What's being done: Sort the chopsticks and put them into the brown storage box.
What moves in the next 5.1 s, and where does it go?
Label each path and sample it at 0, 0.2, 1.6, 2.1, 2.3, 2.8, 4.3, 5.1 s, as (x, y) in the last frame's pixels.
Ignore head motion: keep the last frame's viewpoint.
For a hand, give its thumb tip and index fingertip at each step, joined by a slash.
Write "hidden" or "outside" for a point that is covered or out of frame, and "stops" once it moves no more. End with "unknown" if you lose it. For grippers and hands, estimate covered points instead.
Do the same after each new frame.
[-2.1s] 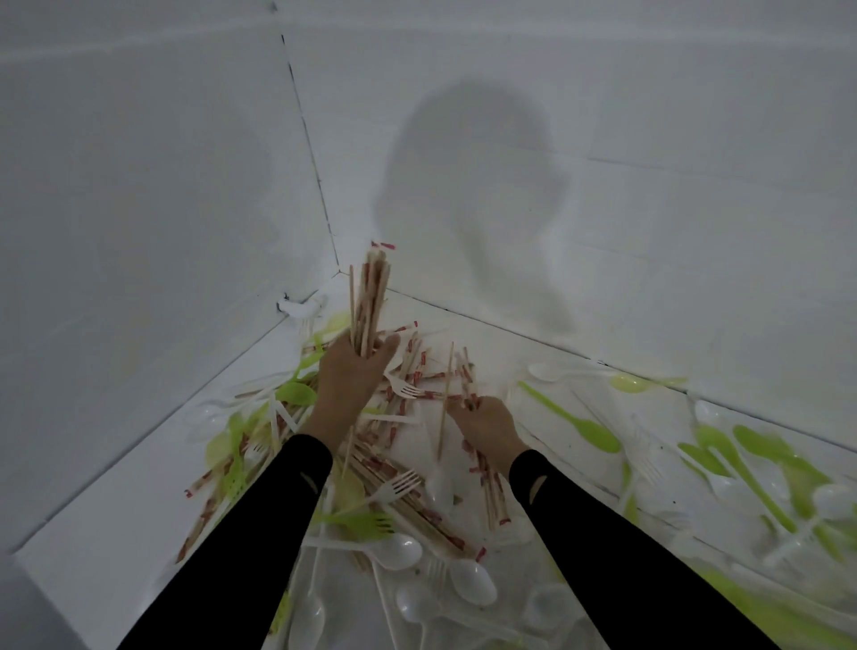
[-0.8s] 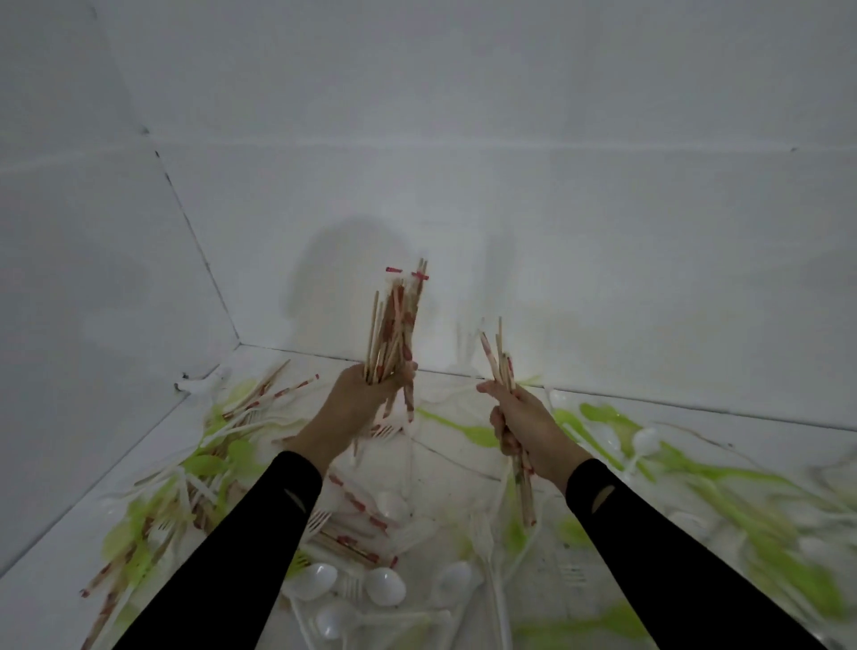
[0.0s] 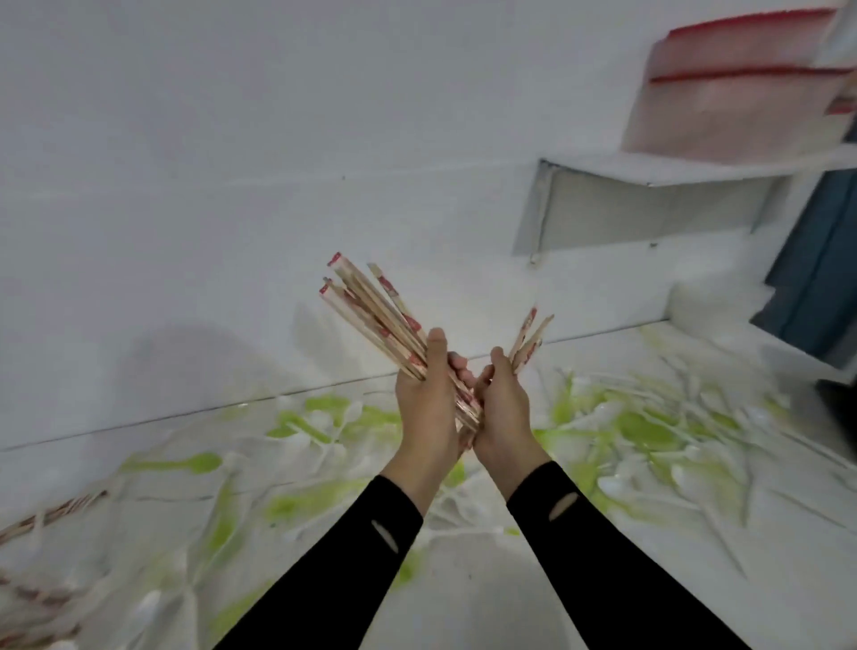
bundle of wrapped chopsticks: (402, 342) (456, 363) outside outside outside outside hidden hidden
bundle of wrapped chopsticks: (506, 369) (632, 388) outside outside outside outside hidden hidden
left hand: (440, 335)/(449, 356) (490, 355)/(490, 360) outside outside outside outside (612, 502)/(643, 495) outside
right hand: (489, 350)/(486, 376) (641, 339)/(643, 377) outside outside outside outside (686, 494)/(664, 499) (181, 642)/(168, 645)

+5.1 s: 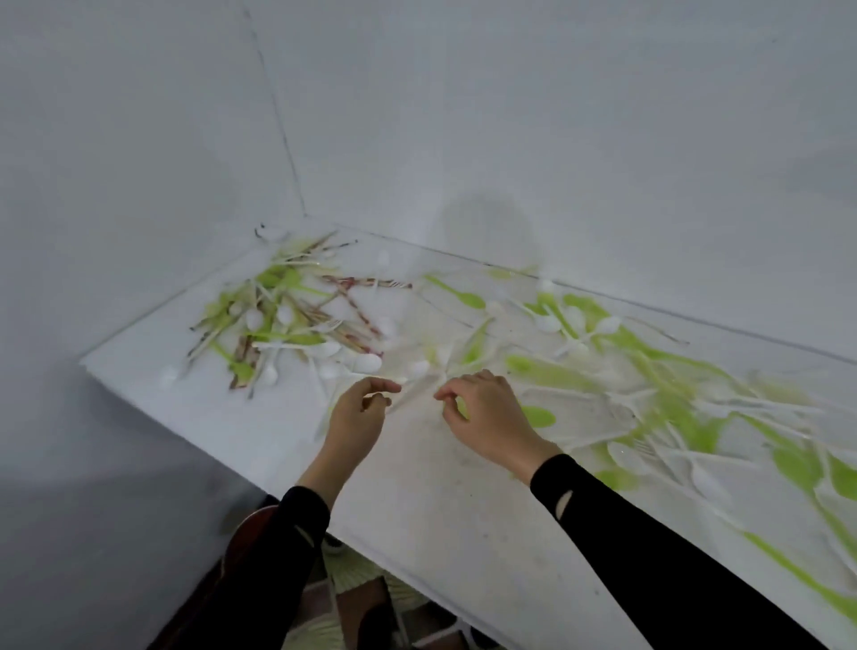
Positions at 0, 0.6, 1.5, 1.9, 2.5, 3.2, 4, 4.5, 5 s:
bundle of wrapped chopsticks: hidden hidden hidden (324, 243) (327, 251) (313, 237) (332, 251) (335, 257) (274, 176)
bundle of wrapped chopsticks: (368, 283) (368, 283) (368, 283) (357, 288) (372, 276) (363, 300) (395, 293) (385, 311) (391, 325)
left hand: (375, 402)/(397, 393) (232, 352)/(242, 346) (279, 261)/(275, 258) (311, 250)/(305, 248) (312, 259)/(314, 259) (312, 248)/(301, 251) (323, 255)/(316, 261) (319, 262)/(316, 262) (275, 179)/(286, 181)
right hand: (447, 397)/(438, 393) (288, 338)/(279, 326) (333, 284)/(346, 295) (344, 294)/(353, 272) (359, 259)/(362, 262) (341, 281)/(336, 282) (386, 279)/(391, 279) (362, 299)/(384, 305) (366, 311)/(391, 302)

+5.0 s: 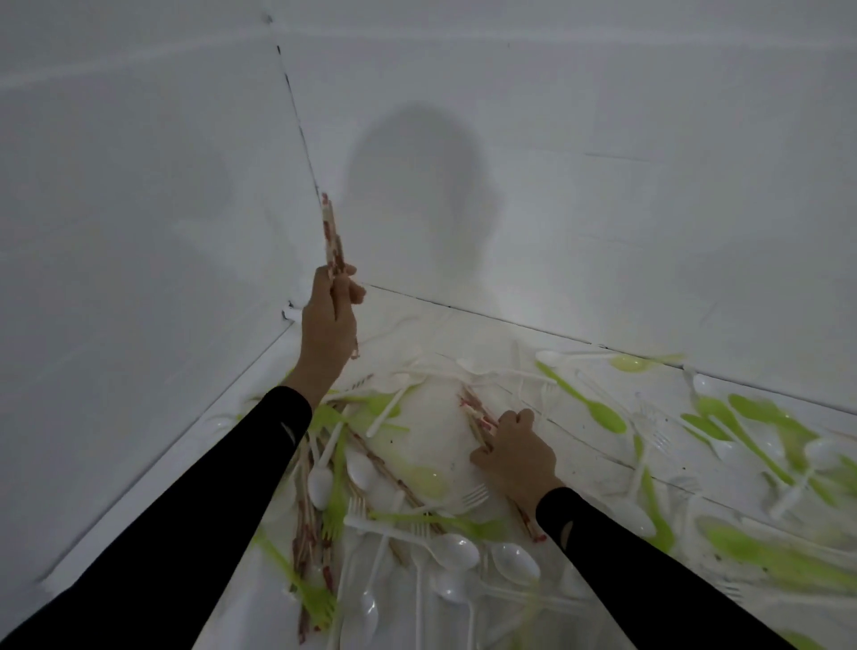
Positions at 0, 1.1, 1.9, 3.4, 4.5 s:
bundle of wrapped chopsticks: (336, 268) (335, 425) (238, 493) (276, 401) (384, 362)
bundle of wrapped chopsticks: (498, 453) (521, 461) (419, 480) (398, 414) (516, 337)
left hand: (339, 275)/(353, 275) (350, 443)/(361, 443) (246, 491)/(269, 507) (293, 408)/(304, 406) (400, 361)/(411, 377)
right hand: (475, 449)/(503, 427) (485, 456)/(507, 449) (378, 477)/(395, 479) (368, 393)/(387, 414) (503, 305)/(490, 319)

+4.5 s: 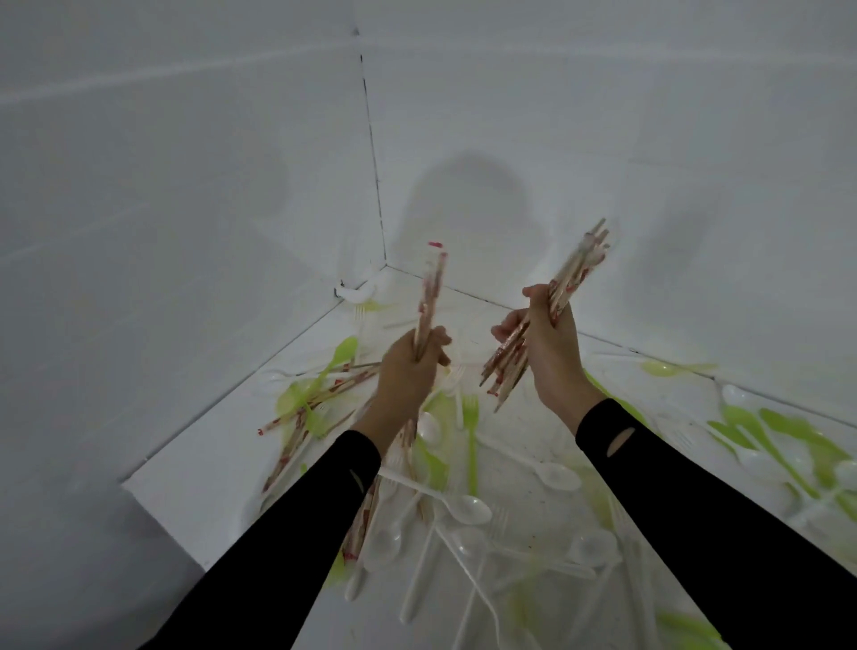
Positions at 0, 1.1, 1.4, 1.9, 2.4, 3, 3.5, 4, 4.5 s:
bundle of wrapped chopsticks: (424, 328) (309, 354) (352, 363) (356, 360) (379, 341) (347, 293) (340, 345) (296, 386) (323, 403)
bundle of wrapped chopsticks: (546, 315) (402, 379) (418, 421) (417, 432) (455, 406) (493, 394) (480, 404) (433, 405) (418, 343)
left hand: (439, 328)/(447, 344) (326, 362)/(324, 374) (353, 374)/(345, 380) (348, 367)/(342, 371) (390, 360)/(380, 361) (363, 284)/(377, 290) (355, 334)/(365, 341) (317, 400)/(305, 406) (321, 413)/(309, 427)
right hand: (537, 285)/(524, 298) (390, 387)/(412, 401) (394, 433)/(375, 427) (400, 431)/(368, 426) (434, 411)/(430, 409) (502, 401)/(510, 399) (446, 390)/(461, 405) (421, 418)/(437, 423) (418, 357)/(422, 355)

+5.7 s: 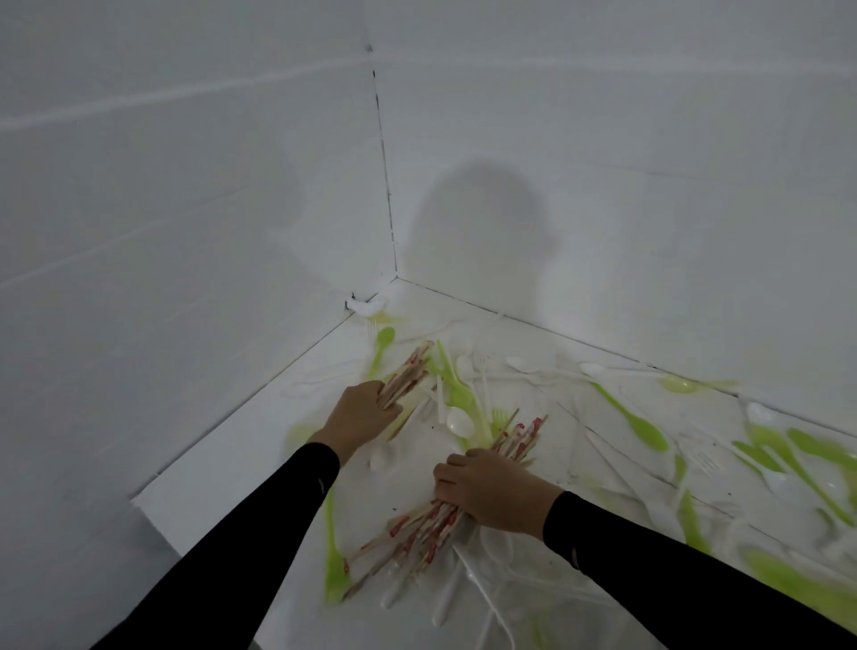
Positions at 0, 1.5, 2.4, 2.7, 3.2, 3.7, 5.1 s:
bundle of wrapped chopsticks: (394, 386) (566, 387) hidden hidden hidden hidden hidden
bundle of wrapped chopsticks: (453, 503) (823, 447) hidden hidden hidden hidden hidden
left hand: (399, 406)/(385, 410) (614, 372)/(598, 397) unknown
right hand: (459, 499)/(449, 503) (781, 383)/(780, 433) unknown

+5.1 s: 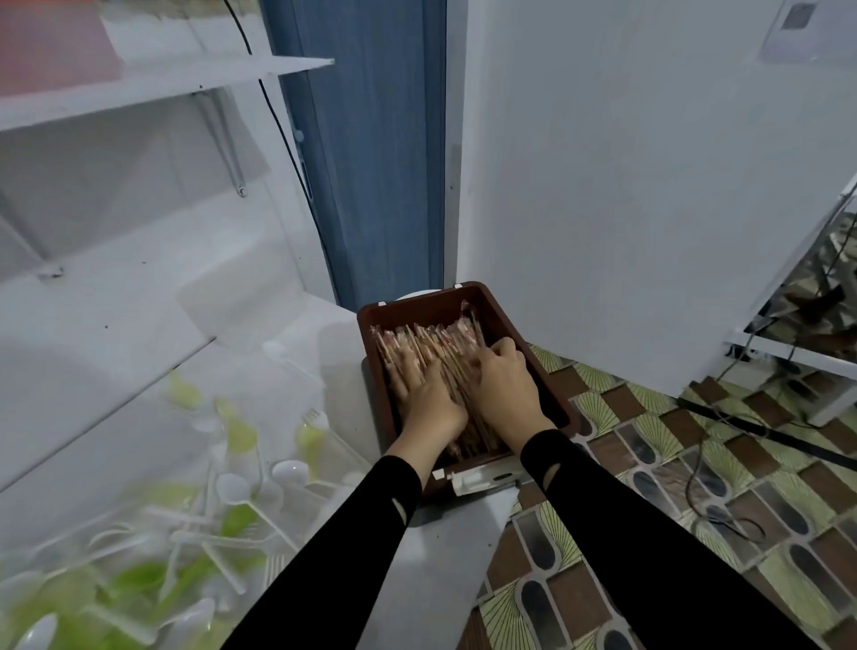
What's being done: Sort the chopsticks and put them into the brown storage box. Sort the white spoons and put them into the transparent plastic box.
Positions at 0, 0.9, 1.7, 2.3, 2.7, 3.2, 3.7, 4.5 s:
large transparent plastic box: (51, 47) (51, 47) outside outside hidden outside outside outside
left hand: (452, 396)/(430, 350) (140, 213)/(184, 196) outside unknown
right hand: (483, 369)/(478, 358) (217, 209)/(192, 197) outside unknown

